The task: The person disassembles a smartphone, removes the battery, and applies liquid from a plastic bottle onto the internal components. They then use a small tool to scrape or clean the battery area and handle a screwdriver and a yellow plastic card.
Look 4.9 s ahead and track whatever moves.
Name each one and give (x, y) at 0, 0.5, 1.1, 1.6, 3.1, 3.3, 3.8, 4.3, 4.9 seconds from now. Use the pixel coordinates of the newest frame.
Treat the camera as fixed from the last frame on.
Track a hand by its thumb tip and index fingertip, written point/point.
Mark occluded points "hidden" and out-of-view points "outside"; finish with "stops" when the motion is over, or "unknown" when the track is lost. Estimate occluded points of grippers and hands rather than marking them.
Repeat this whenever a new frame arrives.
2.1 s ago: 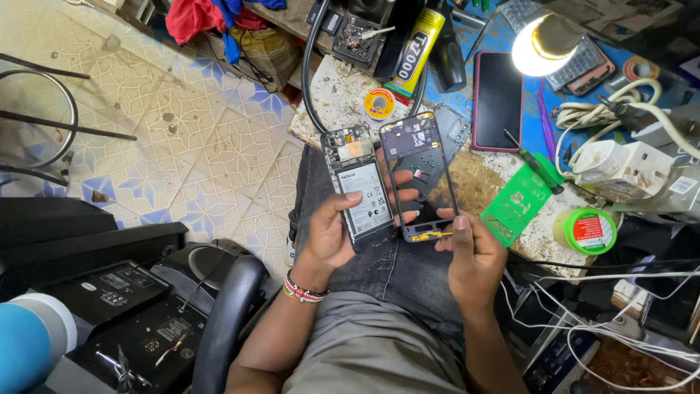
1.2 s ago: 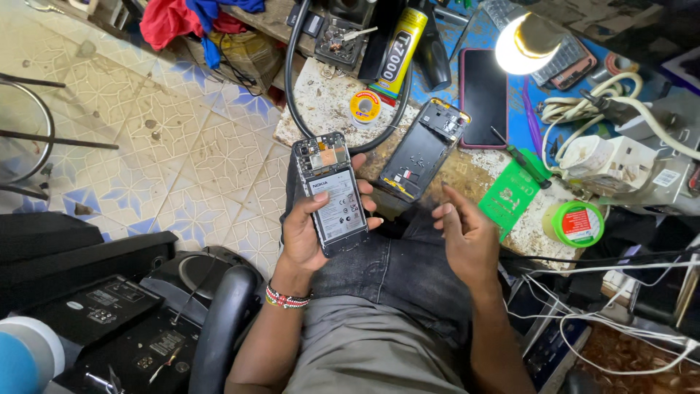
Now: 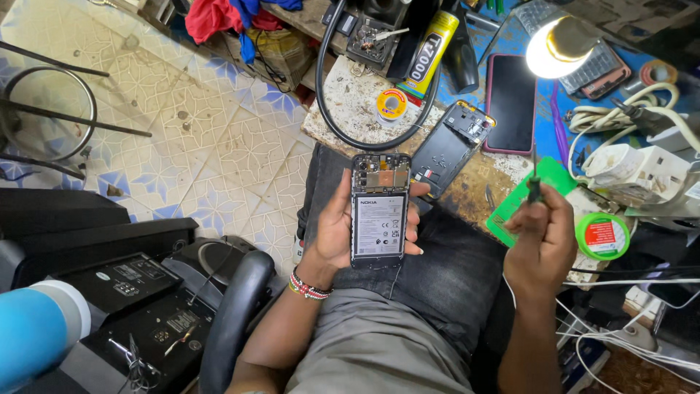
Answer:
opened Nokia smartphone with battery: (380, 210) (390, 215) (381, 203) (386, 211) (410, 239) (411, 234) (414, 216) (424, 237) (422, 234)
green and black screwdriver: (534, 186) (501, 211) (463, 239) (522, 173) (521, 179) stops
left hand: (345, 171)/(425, 189) (356, 177)/(437, 197) (352, 173)/(420, 183) (356, 181)/(428, 195) (395, 200)/(452, 234) (402, 204)/(444, 237) (416, 208)/(412, 188) (406, 217)/(424, 209) (396, 208)/(415, 170)
right hand: (539, 205)/(538, 188) (564, 393)/(549, 393) (462, 256)/(467, 237) (531, 206)/(522, 174) (476, 214)/(459, 199) (467, 214)/(461, 191) (423, 234)/(431, 208) (429, 252)/(429, 229) (419, 264)/(427, 205)

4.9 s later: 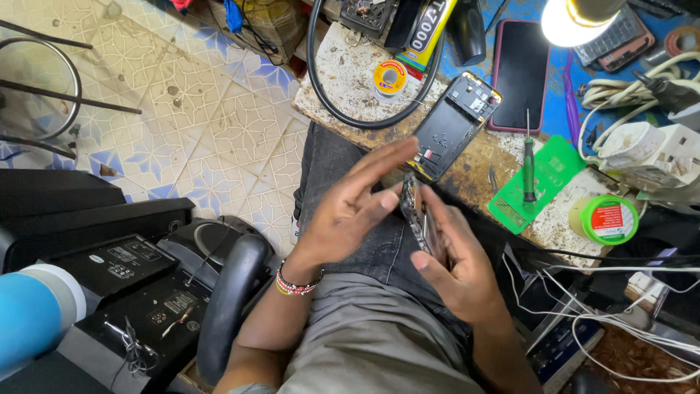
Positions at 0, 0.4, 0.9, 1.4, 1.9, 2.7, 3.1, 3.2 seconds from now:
opened Nokia smartphone with battery: (421, 222) (431, 221) (431, 221) (431, 222) (405, 225) (394, 217) (397, 213) (402, 206)
left hand: (393, 197)/(414, 153) (392, 190)/(390, 210) (392, 191)/(391, 218) (393, 188)/(393, 218) (373, 164)/(437, 192) (352, 158)/(445, 182) (355, 157)/(448, 176) (364, 163)/(452, 186)
right hand: (417, 255)/(427, 190) (396, 239)/(463, 182) (399, 236)/(466, 186) (400, 234)/(467, 186) (390, 246)/(438, 182) (409, 261)/(405, 248) (412, 255)/(407, 248) (415, 251)/(409, 242)

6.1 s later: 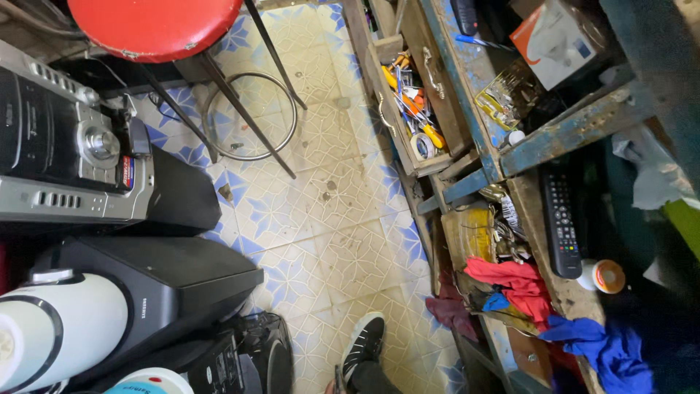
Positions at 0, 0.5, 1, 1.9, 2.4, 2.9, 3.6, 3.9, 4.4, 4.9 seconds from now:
right hand: (489, 116)/(513, 94) (400, 109)/(433, 63) outside outside outside outside outside outside outside outside

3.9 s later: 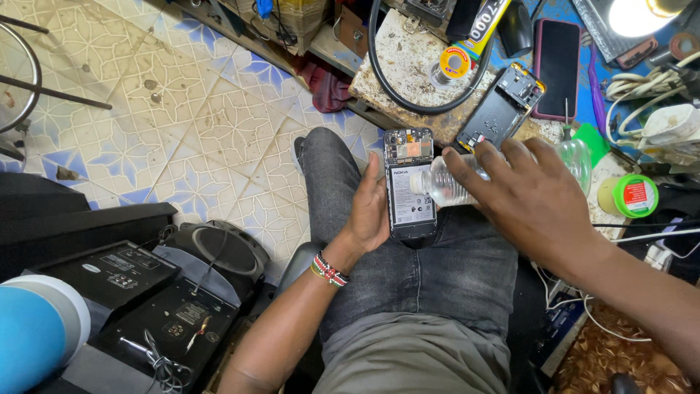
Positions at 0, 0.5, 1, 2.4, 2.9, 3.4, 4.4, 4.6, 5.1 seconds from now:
clear plastic bottle with white cap: (501, 175) (498, 196) (498, 210) (529, 214) (535, 206) (540, 191) (537, 174) (529, 173) (511, 166)
left hand: (375, 154)/(433, 152) (372, 155)/(429, 162) (369, 154)/(428, 163) (367, 153)/(425, 162) (369, 154)/(428, 163) (375, 154)/(432, 166) (381, 156)/(435, 168) (381, 156)/(435, 165) (383, 156)/(433, 158)
right hand: (482, 176)/(452, 152) (484, 194)/(450, 177) (484, 208)/(448, 192) (519, 212)/(481, 191) (525, 202)/(487, 181) (528, 190)/(492, 166) (519, 172)/(491, 149) (514, 172)/(482, 149) (496, 169)/(463, 144)

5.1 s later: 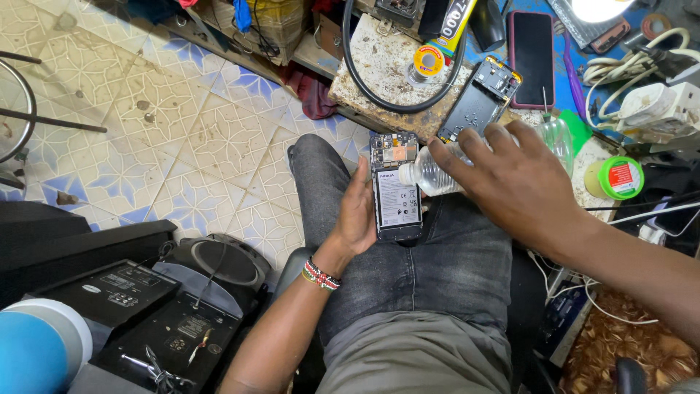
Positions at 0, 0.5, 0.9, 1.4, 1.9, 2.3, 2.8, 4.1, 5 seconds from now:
clear plastic bottle with white cap: (487, 160) (485, 184) (492, 198) (495, 205) (510, 203) (511, 187) (500, 189) (437, 194) (442, 192)
right hand: (472, 164)/(438, 141) (472, 187)/(433, 168) (481, 200)/(439, 181) (482, 203)/(444, 187) (500, 202)/(460, 182) (503, 183)/(466, 166) (473, 207)/(461, 165) (438, 223)/(464, 165) (445, 219)/(476, 163)

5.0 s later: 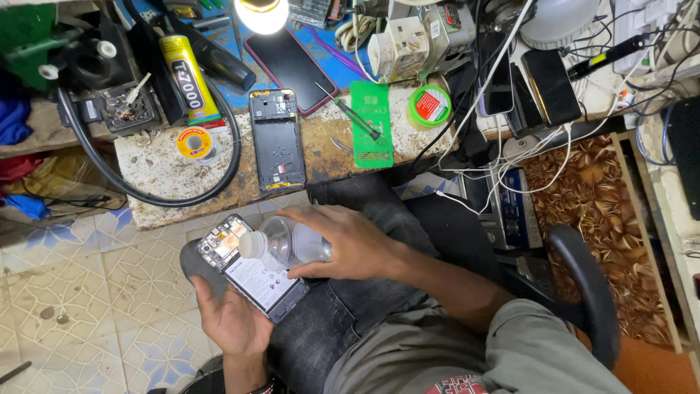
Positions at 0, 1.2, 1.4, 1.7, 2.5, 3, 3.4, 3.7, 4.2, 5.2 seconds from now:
opened Nokia smartphone with battery: (252, 268) (250, 268) (254, 279) (255, 279) (242, 286) (241, 284) (241, 285) (239, 286) (226, 285) (230, 281)
clear plastic bottle with white cap: (290, 242) (386, 146) (352, 130) (346, 123) stops
left hand: (195, 279)/(249, 239) (188, 288)/(247, 241) (191, 290)/(254, 246) (198, 286)/(255, 248) (192, 292)/(239, 252) (192, 291)/(238, 251) (192, 292)/(238, 253) (190, 293)/(237, 253) (177, 300)/(227, 255) (182, 295)/(233, 252)
right hand: (292, 278)/(280, 213) (371, 166)/(386, 120) (336, 150)/(359, 97) (334, 145)/(363, 92) (341, 213)/(342, 210) (343, 213)/(343, 210) (342, 213)/(343, 210) (342, 214)/(344, 212) (339, 212)/(340, 210) (326, 164)/(370, 120)

